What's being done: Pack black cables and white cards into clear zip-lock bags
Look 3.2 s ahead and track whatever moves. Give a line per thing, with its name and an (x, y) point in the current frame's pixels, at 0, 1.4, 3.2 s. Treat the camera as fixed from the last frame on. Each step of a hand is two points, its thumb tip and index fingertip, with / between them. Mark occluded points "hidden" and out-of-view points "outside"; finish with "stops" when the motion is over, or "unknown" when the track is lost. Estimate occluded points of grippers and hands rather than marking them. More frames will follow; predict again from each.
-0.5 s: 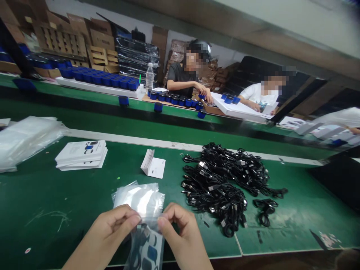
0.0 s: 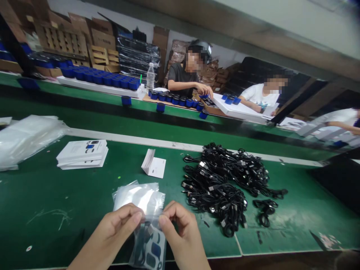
left hand: (144, 210)/(144, 225) (143, 219)/(147, 230) (129, 220)/(137, 215)
right hand: (161, 216)/(164, 228) (153, 225)/(147, 229) (136, 241)/(134, 237)

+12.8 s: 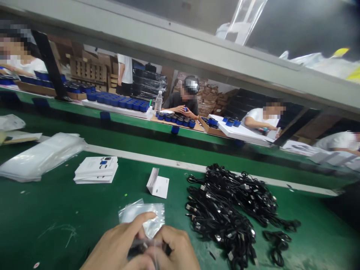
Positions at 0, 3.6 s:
right hand: (149, 241)/(152, 250) (161, 228)/(159, 241)

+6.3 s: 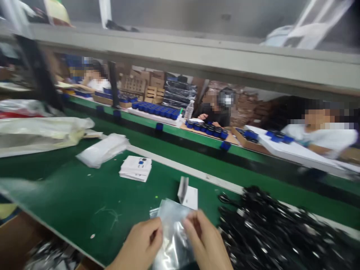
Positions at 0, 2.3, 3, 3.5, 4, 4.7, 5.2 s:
clear zip-lock bag: (172, 236) (176, 223) (172, 227) (169, 230) (170, 231) (173, 230) (170, 228)
white printed card: hidden (177, 226) (171, 224) (168, 223) (168, 225) hidden hidden
coiled black cable: hidden hidden hidden (194, 247) (186, 243) (180, 237) (176, 234)
left hand: (159, 228)/(157, 244) (175, 248)/(176, 251) unknown
right hand: (189, 209)/(189, 214) (193, 262)/(186, 269) (253, 231)/(254, 215) (208, 250)/(213, 257) (195, 254)/(189, 247) (185, 252)/(181, 239) (182, 260)/(184, 268)

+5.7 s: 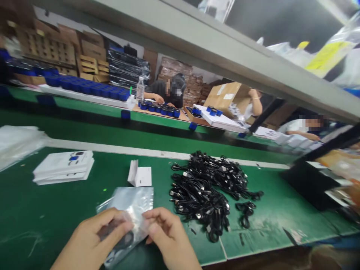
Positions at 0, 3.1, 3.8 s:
clear zip-lock bag: (135, 201) (133, 218) (127, 222)
right hand: (141, 228)/(139, 224) (136, 216)/(140, 210) (139, 216)/(140, 212)

